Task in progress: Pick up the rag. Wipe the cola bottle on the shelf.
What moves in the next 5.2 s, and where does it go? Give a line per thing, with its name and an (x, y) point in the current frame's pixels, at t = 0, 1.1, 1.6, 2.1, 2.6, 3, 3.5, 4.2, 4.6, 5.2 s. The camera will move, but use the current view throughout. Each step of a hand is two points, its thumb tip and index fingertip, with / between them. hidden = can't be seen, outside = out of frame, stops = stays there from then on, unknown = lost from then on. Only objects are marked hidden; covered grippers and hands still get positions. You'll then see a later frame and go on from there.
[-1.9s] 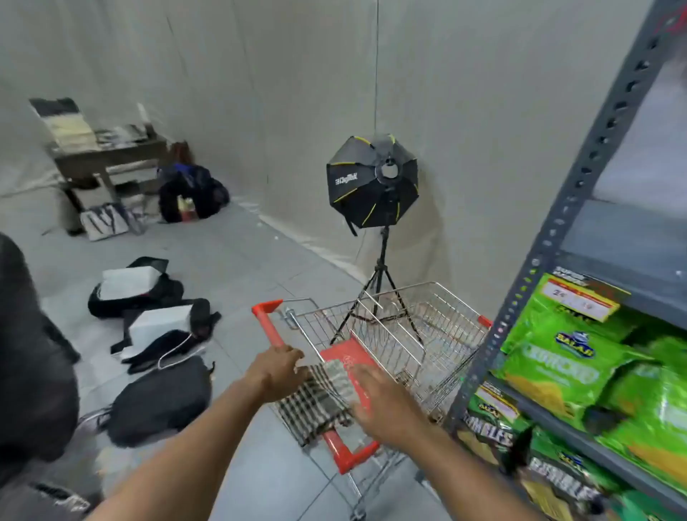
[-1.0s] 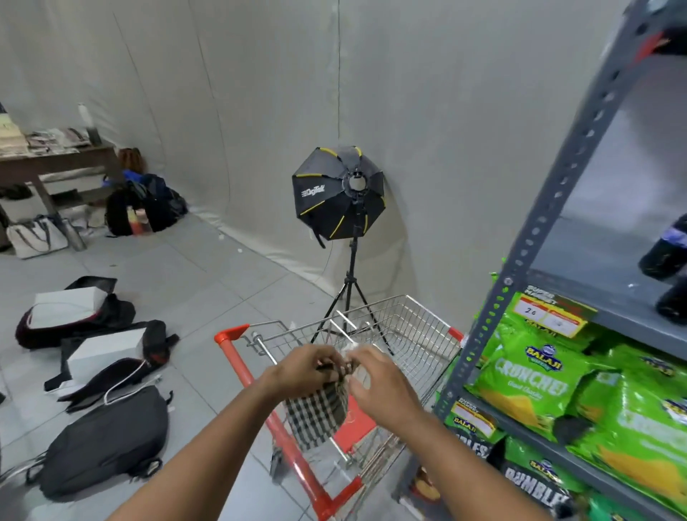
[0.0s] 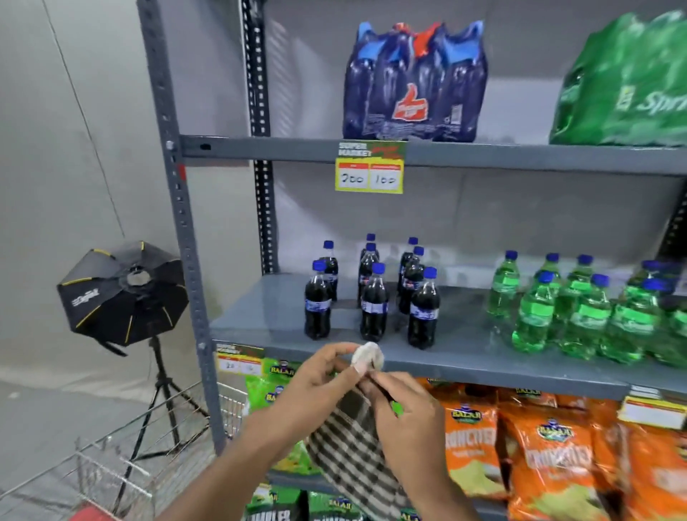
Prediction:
black and white checkered rag: (354, 443) (366, 334) (363, 332) (365, 326) (359, 341) (367, 323) (367, 327) (368, 330) (370, 323) (371, 340)
left hand: (366, 364)/(368, 351) (382, 266)/(391, 267) (382, 265)/(396, 266) (383, 265)/(395, 272) (380, 265)/(398, 261) stops
right hand: (363, 391)/(363, 371) (387, 312)/(381, 306) (384, 312)/(384, 306) (385, 303)/(382, 300) (375, 335)/(377, 327) (378, 300)/(379, 298) (380, 307)/(379, 309) (384, 310)/(383, 307) (389, 294)/(390, 285) (394, 326)/(395, 316)

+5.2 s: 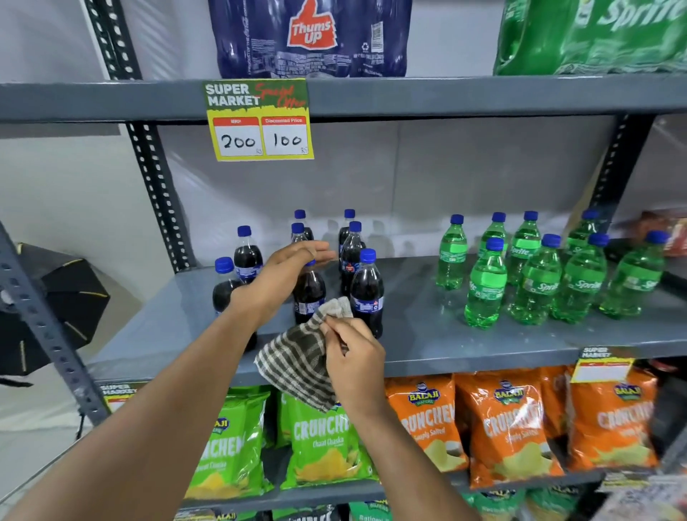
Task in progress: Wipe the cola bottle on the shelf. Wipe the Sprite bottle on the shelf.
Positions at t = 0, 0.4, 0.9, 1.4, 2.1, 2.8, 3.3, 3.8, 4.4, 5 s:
black and white checkered rag: (299, 357) (346, 378) (388, 357) (361, 337) (358, 345) (355, 346) (356, 335) (358, 354) (358, 348) (420, 372)
left hand: (310, 250)/(330, 248) (346, 229)/(356, 208) (386, 261)/(380, 246) (371, 256)/(380, 246) (375, 259)/(382, 244) (370, 259)/(379, 245) (369, 258)/(377, 247) (369, 259)/(378, 248) (369, 258)/(381, 249) (407, 223)/(397, 195)
right hand: (331, 327)/(330, 314) (382, 338)/(386, 322) (414, 316)/(417, 301) (379, 296)/(376, 289) (382, 310)/(380, 300) (381, 312)/(378, 302) (375, 289)/(373, 287) (381, 321)/(377, 313) (378, 311)/(374, 304) (445, 336)/(446, 324)

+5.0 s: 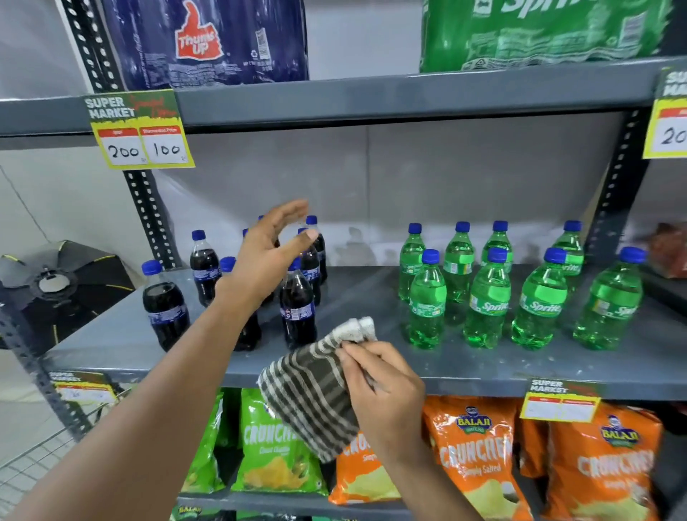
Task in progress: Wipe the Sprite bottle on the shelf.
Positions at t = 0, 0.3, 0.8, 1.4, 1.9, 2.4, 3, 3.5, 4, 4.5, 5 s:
black and white checkered rag: (311, 389) (400, 410) (418, 346) (399, 359) (404, 332) (403, 345) (402, 355) (401, 342) (400, 335) (399, 358) (405, 338)
left hand: (316, 232)/(310, 203) (407, 239)/(411, 220) (439, 254)/(457, 241) (434, 249)/(452, 240) (436, 249)/(459, 245) (436, 250)/(458, 245) (435, 249)/(458, 246) (436, 249)/(459, 247) (437, 248)/(459, 247) (435, 249)/(459, 247) (420, 248)/(432, 234)
right hand: (348, 353)/(349, 341) (432, 369)/(437, 352) (443, 304)/(441, 292) (423, 338)/(425, 324) (427, 298)/(433, 284) (427, 315)/(425, 304) (431, 337)/(423, 321) (430, 316)/(431, 300) (424, 305)/(424, 290) (427, 335)/(425, 324) (452, 313)/(459, 299)

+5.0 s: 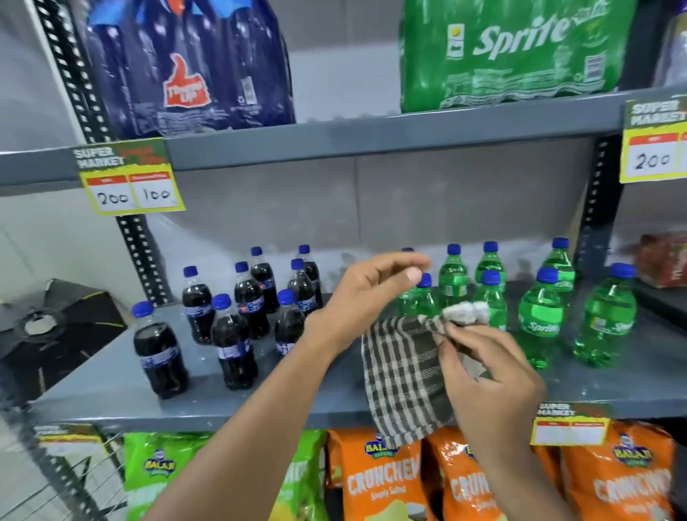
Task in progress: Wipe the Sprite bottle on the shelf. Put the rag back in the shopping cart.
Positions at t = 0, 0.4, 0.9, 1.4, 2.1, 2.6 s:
black and white checkered rag: (406, 371) (313, 429) outside outside outside outside
left hand: (414, 278)/(425, 262) (316, 369)/(324, 353) outside outside outside outside
right hand: (450, 341)/(457, 327) (349, 373)/(356, 319) outside outside outside outside

